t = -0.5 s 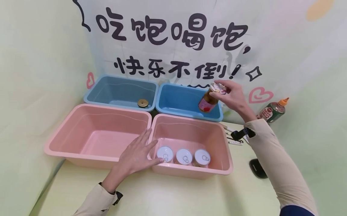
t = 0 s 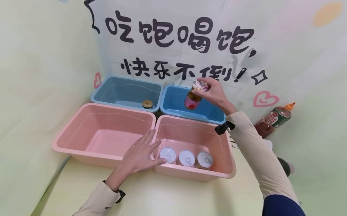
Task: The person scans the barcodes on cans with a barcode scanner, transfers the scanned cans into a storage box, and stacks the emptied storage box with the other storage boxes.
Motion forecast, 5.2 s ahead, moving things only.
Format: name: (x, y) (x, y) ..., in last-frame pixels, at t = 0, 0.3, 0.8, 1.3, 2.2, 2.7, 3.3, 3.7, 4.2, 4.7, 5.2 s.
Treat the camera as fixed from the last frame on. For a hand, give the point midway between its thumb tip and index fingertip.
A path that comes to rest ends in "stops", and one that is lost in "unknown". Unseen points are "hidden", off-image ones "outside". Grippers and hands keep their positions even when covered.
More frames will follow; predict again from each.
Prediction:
jar with pink label and floral lid: (195, 95) (183, 92) (160, 89) (146, 90) (136, 94) (136, 97) (135, 98) (135, 98) (134, 98) (134, 99) (134, 101)
right hand: (195, 85) (181, 82) (156, 79) (142, 80) (131, 85) (131, 90) (131, 95) (131, 94) (131, 94) (132, 95) (133, 100)

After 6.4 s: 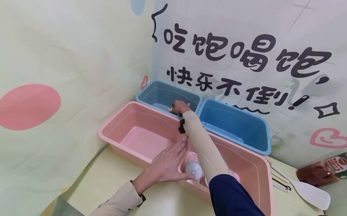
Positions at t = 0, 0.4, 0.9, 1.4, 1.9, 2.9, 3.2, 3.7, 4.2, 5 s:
right hand: (171, 108) (172, 99) (181, 89) (198, 112) (195, 150) (190, 173) (190, 174) (188, 171) (191, 167) (188, 169)

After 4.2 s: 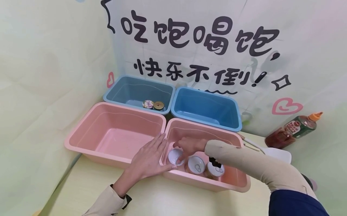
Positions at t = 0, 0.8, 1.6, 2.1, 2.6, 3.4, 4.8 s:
yellow pull-tab can: (176, 158) (173, 157) (177, 152) (188, 143) (204, 139) (253, 143) (275, 177)
right hand: (173, 157) (171, 160) (176, 152) (185, 140) (203, 138) (258, 143) (278, 181)

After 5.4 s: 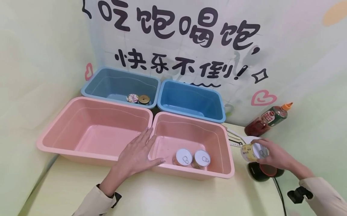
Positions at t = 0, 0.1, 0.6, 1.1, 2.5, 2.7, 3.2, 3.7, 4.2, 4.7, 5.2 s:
yellow pull-tab can: (254, 152) (254, 147) (245, 120) (222, 107) (203, 110) (202, 111) (201, 112) (200, 112) (200, 113) hidden hidden
right hand: (256, 154) (256, 148) (248, 117) (223, 103) (202, 108) (202, 110) (201, 111) (201, 112) stops

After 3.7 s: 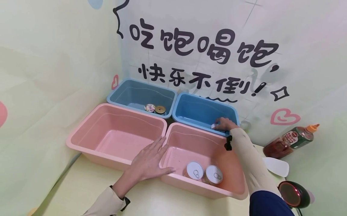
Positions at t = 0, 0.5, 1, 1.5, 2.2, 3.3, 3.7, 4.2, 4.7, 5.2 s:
yellow pull-tab can: (194, 172) (194, 172) (194, 172) (194, 172) (194, 172) (194, 172) (195, 173) (195, 174) (195, 174) (196, 159)
right hand: (215, 126) (215, 127) (215, 127) (214, 128) (211, 123) (188, 166) (185, 171) (185, 172) (188, 174) (190, 160)

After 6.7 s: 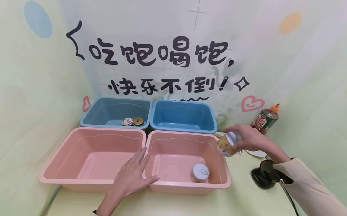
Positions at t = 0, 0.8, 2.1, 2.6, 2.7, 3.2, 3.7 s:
yellow pull-tab can: (229, 143) (243, 153) (247, 164) (248, 168) (248, 169) (251, 171) (252, 172)
right hand: (228, 143) (245, 153) (249, 166) (249, 170) (250, 171) (253, 172) (255, 173)

